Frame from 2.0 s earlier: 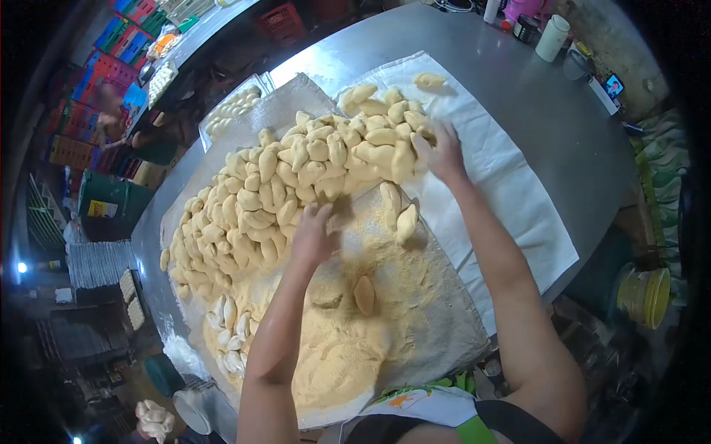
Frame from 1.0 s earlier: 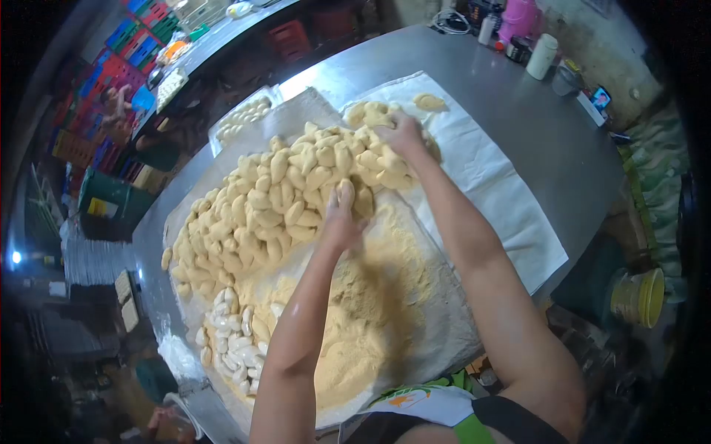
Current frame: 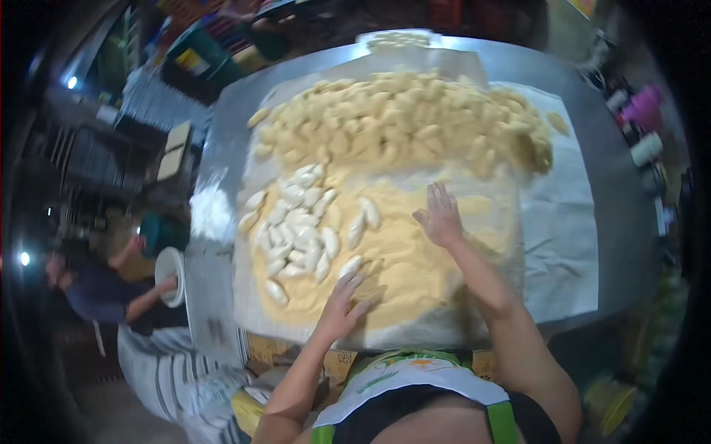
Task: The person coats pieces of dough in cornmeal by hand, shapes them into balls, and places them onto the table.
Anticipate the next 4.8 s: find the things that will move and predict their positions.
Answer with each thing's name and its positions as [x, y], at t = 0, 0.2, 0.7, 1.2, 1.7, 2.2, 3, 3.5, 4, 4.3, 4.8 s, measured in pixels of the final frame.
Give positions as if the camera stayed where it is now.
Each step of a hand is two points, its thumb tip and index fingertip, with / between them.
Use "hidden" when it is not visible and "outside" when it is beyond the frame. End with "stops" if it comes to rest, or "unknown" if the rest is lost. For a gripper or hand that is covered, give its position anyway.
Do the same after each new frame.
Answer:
bunch of oval dough pieces: [311, 222] [311, 222] [297, 233] [327, 228] [337, 222] [340, 232] [371, 233] [380, 208] [389, 208] [380, 203] [389, 200]
heap of yellow cornmeal: [394, 261] [375, 274] [336, 268] [338, 275] [365, 276] [354, 279] [360, 283] [379, 272] [365, 274] stops
left hand: [367, 303]/[361, 276] [333, 312]/[321, 289] [277, 292]/[279, 285] [298, 252]/[286, 234] [330, 240]/[300, 218] [327, 236]/[304, 220] [372, 280]/[345, 249] [376, 246]/[357, 210] [346, 213]/[336, 190] [350, 215]/[343, 184] [368, 219]/[363, 201]
right hand: [414, 214]/[429, 188] [360, 220]/[371, 200] [284, 192]/[292, 170] [315, 205]/[322, 200] [345, 212]/[350, 197] [299, 219]/[314, 204] [397, 271]/[406, 230] [420, 236]/[434, 208] [410, 185]/[429, 173] [400, 248]/[416, 198] [403, 257]/[420, 207]

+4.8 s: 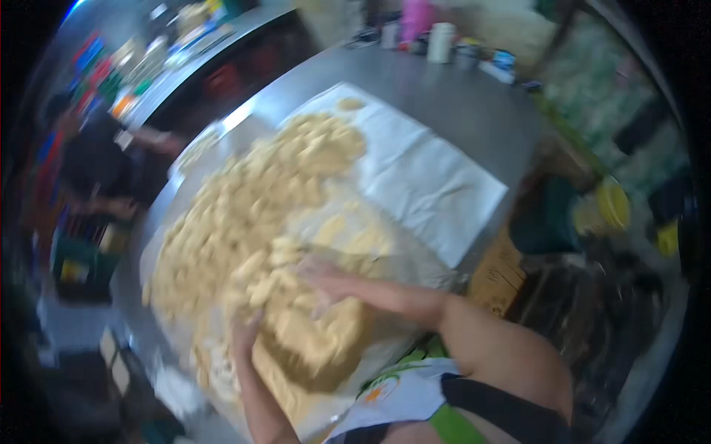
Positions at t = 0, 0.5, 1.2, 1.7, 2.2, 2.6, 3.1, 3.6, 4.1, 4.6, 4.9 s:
bunch of oval dough pieces: [270, 283] [266, 276] [216, 295] [169, 299] hidden hidden hidden hidden hidden hidden hidden
coated oval dough piece: hidden hidden [287, 317] [287, 317] [287, 317] [282, 296] [227, 255] hidden hidden hidden hidden
left hand: [265, 310]/[254, 300] [282, 318]/[246, 289] [222, 314]/[204, 292] [185, 319]/[169, 309] [213, 313]/[190, 298] [224, 314]/[209, 295] [193, 274]/[181, 264] [198, 267]/[182, 252] [242, 395]/[224, 390] [254, 414]/[238, 414] [253, 406]/[248, 407]
right hand: [312, 313]/[287, 270] [310, 296]/[274, 256] [234, 306]/[206, 276] [184, 304]/[161, 295] [269, 260]/[260, 248] [284, 320]/[267, 304] [225, 269]/[212, 256] [222, 242]/[212, 235] [260, 282]/[253, 266] [215, 374]/[207, 366] [200, 385]/[188, 374]

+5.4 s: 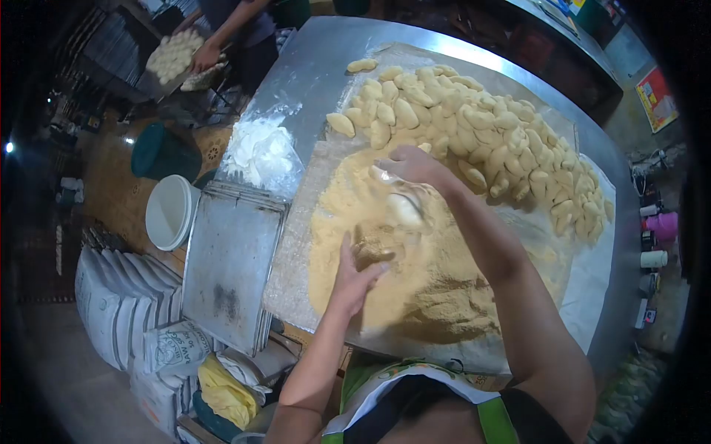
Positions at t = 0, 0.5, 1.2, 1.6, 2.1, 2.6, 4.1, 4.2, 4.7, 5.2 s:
small bunch of oval dough pieces: [394, 211] [463, 227] [482, 243] [471, 224] [511, 241] [532, 245] [557, 151] [557, 151] hidden hidden
heap of yellow cornmeal: [400, 261] [407, 268] [399, 266] [416, 267] [417, 274] [417, 274] [436, 269] [427, 262] [414, 257] [401, 259]
left hand: [384, 263]/[349, 231] [447, 257]/[413, 216] [437, 309]/[417, 269] [438, 238]/[453, 187] [489, 256]/[507, 211] [514, 267]/[522, 211] [507, 201]/[514, 163] [489, 227]/[487, 187] [374, 326]/[352, 297] [330, 338]/[314, 313]
right hand: [370, 188]/[377, 179] [467, 193]/[460, 191] [466, 313]/[475, 293] [485, 278]/[509, 237] [524, 257]/[535, 233] [532, 279]/[558, 241] [505, 286]/[508, 274] [513, 278]/[515, 266] [512, 237]/[528, 222] [500, 240]/[511, 222]

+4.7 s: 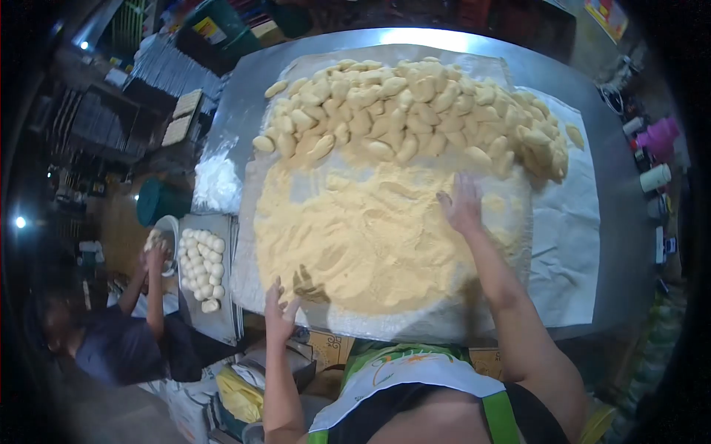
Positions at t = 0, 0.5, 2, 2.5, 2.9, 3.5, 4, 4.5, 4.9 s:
heap of yellow cornmeal: [361, 239] [346, 242] [359, 233] [337, 238] [340, 235] [354, 224] stops
left hand: [298, 299]/[277, 277] [272, 315]/[260, 296] [287, 286]/[280, 260] [304, 326]/[291, 301] [291, 300]/[284, 276] [304, 199]/[302, 183] [331, 120]/[329, 114] [333, 82]/[333, 74] [373, 159]/[380, 142]
right hand: [435, 194]/[450, 174] [412, 200]/[420, 179] [413, 287]/[445, 266] [327, 235]/[326, 197] [339, 229]/[343, 208] [378, 154]/[393, 144] [370, 105]/[374, 91] [358, 82]/[367, 70] [380, 146]/[367, 136]

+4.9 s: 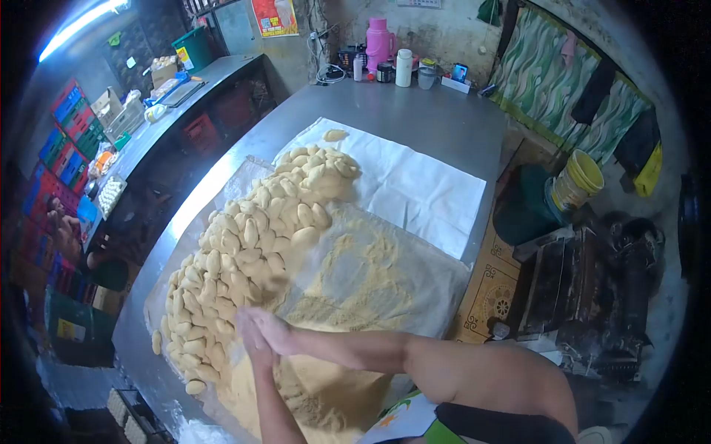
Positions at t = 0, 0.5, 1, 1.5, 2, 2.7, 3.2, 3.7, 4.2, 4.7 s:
left hand: [254, 322]/[246, 307] [233, 326]/[218, 310] [356, 393]/[330, 389] [382, 323]/[360, 316] [383, 303]/[369, 295] [374, 297]/[377, 300] [378, 282]/[380, 285] [379, 266]/[376, 266] [545, 208]/[534, 156] [587, 156]/[601, 151]
right hand: [247, 310]/[235, 313] [276, 331]/[274, 324] [442, 258]/[426, 247] [510, 273]/[511, 272] [523, 275]/[524, 274] [461, 189]/[455, 179] [450, 186]/[441, 176] [447, 206]/[438, 192] stops

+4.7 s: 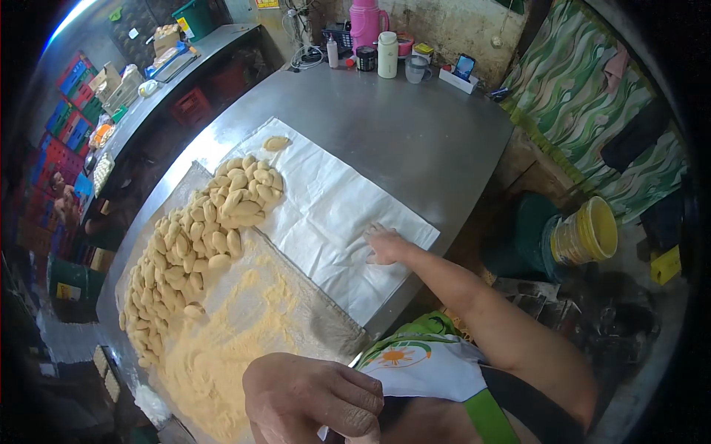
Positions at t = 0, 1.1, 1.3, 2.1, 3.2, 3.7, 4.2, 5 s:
left hand: outside outside outside [288, 331]/[267, 305] [282, 359]/[272, 359] [281, 368]/[265, 361] [280, 422]/[266, 417] outside
right hand: [369, 260]/[367, 234] [369, 261]/[367, 235] [369, 261]/[366, 233] [368, 261]/[368, 233] [367, 258]/[367, 229] [367, 255]/[371, 232] [340, 254]/[346, 236] [189, 309]/[193, 298]

